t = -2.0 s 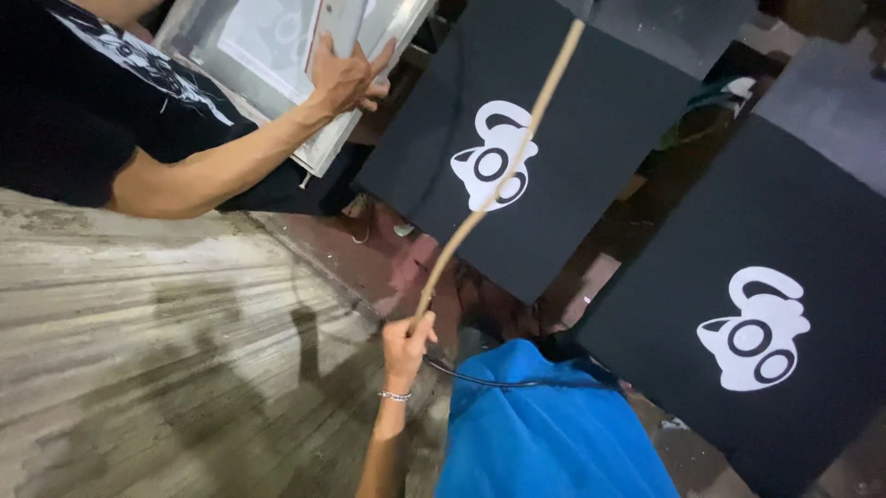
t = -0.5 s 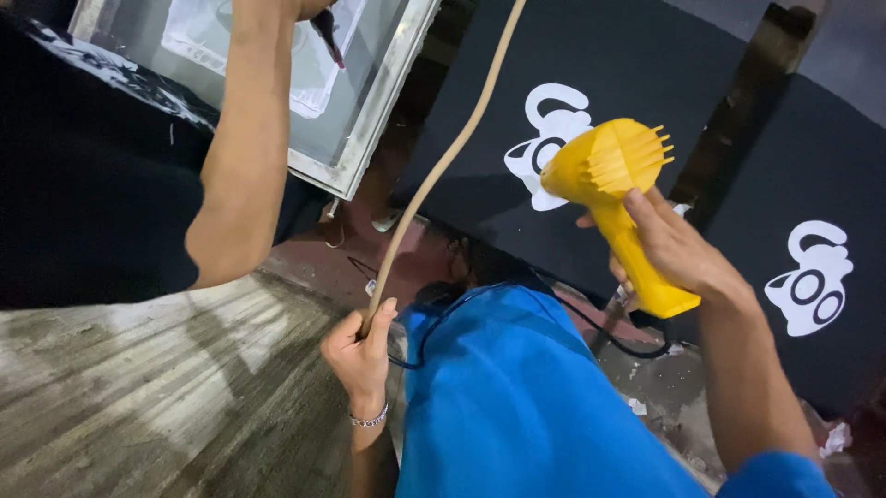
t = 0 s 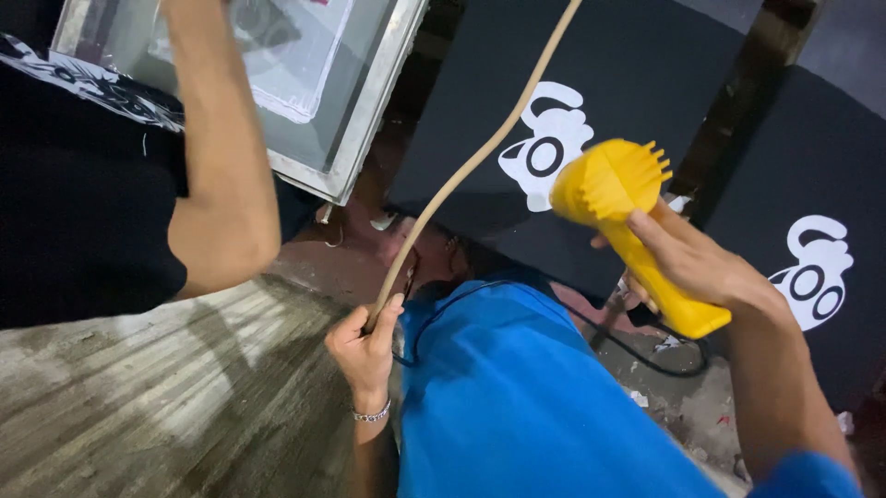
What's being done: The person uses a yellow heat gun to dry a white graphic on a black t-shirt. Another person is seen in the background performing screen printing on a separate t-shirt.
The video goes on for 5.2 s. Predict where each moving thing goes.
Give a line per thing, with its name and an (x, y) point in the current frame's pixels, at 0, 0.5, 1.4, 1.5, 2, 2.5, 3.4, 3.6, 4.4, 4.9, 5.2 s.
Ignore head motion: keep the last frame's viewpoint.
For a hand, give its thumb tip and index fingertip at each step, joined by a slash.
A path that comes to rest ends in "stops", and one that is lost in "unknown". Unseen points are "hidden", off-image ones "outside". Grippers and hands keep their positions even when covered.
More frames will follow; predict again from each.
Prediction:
yellow heat gun: (623, 214) (607, 196) (617, 158) (620, 148) (641, 183) (663, 198) (658, 117) (682, 130) (664, 105) (623, 102) (618, 98)
beige power cable: (478, 156) (472, 148) (465, 142) (472, 142) (484, 138) (486, 136) (466, 140) (467, 140) (458, 141) (441, 139) (443, 140)
left hand: (399, 301)/(391, 334) (408, 294)/(397, 332) (405, 286)/(408, 310) (411, 285)/(408, 315) (420, 278)/(413, 309) (424, 274)/(420, 300) (405, 285)/(412, 296) (408, 283)/(411, 303) (397, 292)/(402, 302) (388, 295)/(397, 311) (386, 298)/(395, 313)
right hand: (630, 219)/(600, 216) (615, 197)/(583, 192) (635, 160)/(594, 163) (633, 155)/(598, 142) (659, 182)/(619, 168) (675, 200)/(634, 194) (680, 109)/(628, 111) (707, 118)/(647, 127) (689, 93)/(625, 98) (648, 89)/(589, 100) (642, 83)/(579, 96)

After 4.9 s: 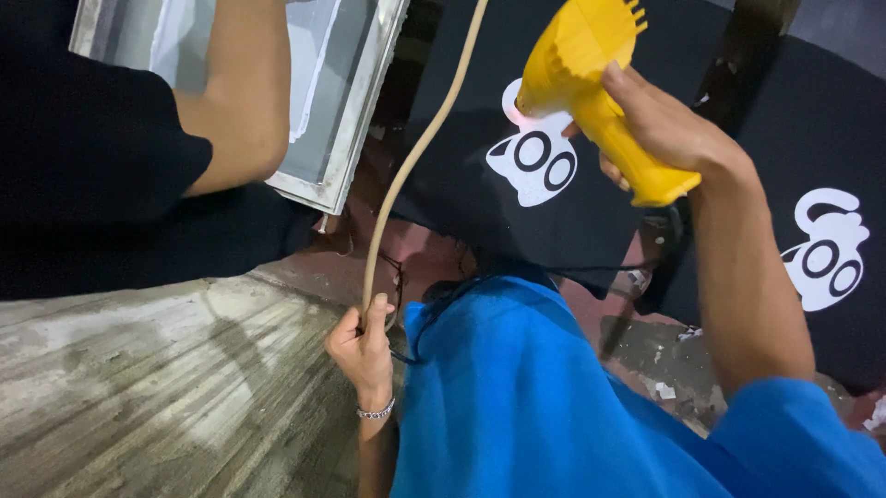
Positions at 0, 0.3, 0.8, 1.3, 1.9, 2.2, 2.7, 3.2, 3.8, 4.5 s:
yellow heat gun: (592, 90) (586, 86) (616, 67) (590, 63) (622, 99) (583, 158) (618, 207) (623, 95) (655, 153) (660, 158)
beige power cable: (422, 141) (424, 142) (429, 140) (424, 139) (432, 134) (440, 132) (430, 132) (433, 139) stops
left hand: (380, 298)/(391, 314) (379, 301)/(389, 315) (378, 300)/(390, 312) (378, 297)/(388, 307) (387, 286)/(398, 297) (392, 276)/(402, 297) (394, 276)/(405, 290) (387, 288)/(399, 303) (385, 287)/(397, 303) (394, 295)/(406, 306)
right hand: (610, 75)/(563, 91) (602, 70)/(552, 87) (635, 41)/(589, 56) (608, 37)/(562, 57) (643, 92)/(596, 98) (592, 144)/(568, 149) (630, 209)/(595, 197) (643, 90)/(598, 103) (673, 154)/(628, 166) (683, 140)/(629, 191)

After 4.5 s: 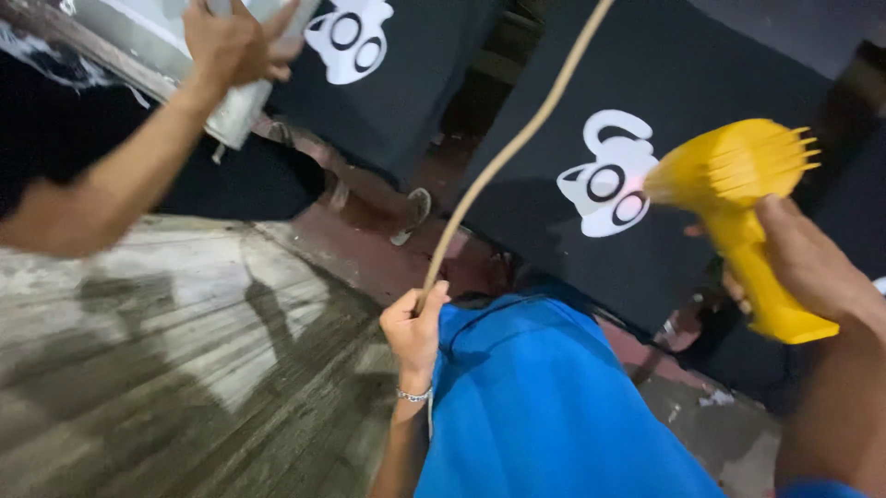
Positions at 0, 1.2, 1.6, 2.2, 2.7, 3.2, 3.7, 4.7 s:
yellow heat gun: (737, 208) hidden (721, 250) (637, 187) (615, 204) (610, 187) (613, 194) (579, 129)
beige power cable: (512, 147) (614, 209) (518, 168) (496, 157) (494, 152) (504, 153) (502, 154) (477, 143)
left hand: (440, 284)/(448, 298) (512, 374)/(522, 383) (404, 327)/(417, 332) (356, 293)/(369, 305) (356, 287)/(371, 296) (368, 287)/(377, 299) (359, 285)/(372, 296) (330, 290)/(349, 297)

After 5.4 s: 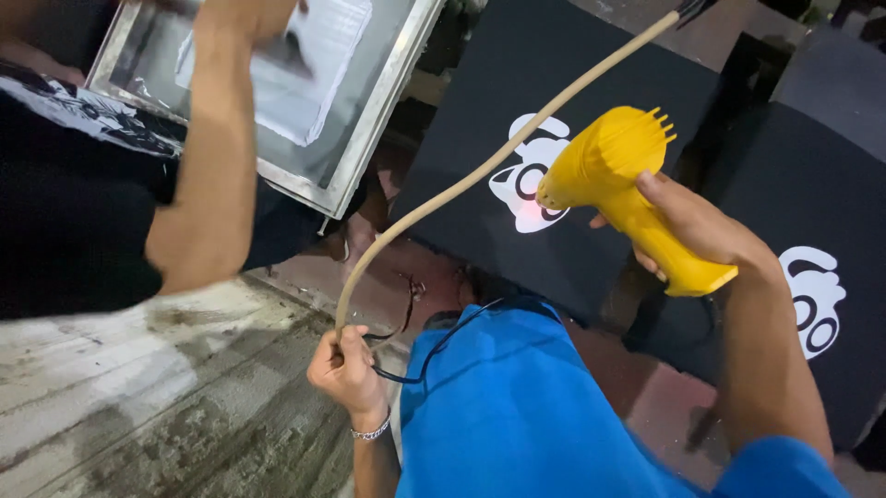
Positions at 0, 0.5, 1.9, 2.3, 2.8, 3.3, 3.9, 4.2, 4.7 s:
yellow heat gun: (623, 187) (640, 145) (610, 85) (647, 146) (641, 184) (553, 178) (634, 198) (600, 123) (785, 227)
beige power cable: (485, 169) (493, 168) (484, 179) (483, 170) (483, 181) (479, 188) (483, 182) (483, 192) (589, 205)
left hand: (346, 328)/(367, 334) (349, 332)/(368, 335) (341, 336)/(361, 340) (349, 327)/(365, 330) (346, 337)/(365, 341) (343, 345)/(363, 350) (353, 333)/(370, 337) (352, 336)/(369, 338) (444, 376)/(460, 372)
right hand: (647, 177)/(594, 193) (658, 149)/(619, 145) (619, 74)/(584, 81) (664, 141)/(617, 142) (646, 187)/(616, 182) (561, 181)/(538, 175) (648, 185)/(612, 189) (612, 112)/(589, 118) (812, 224)/(745, 231)

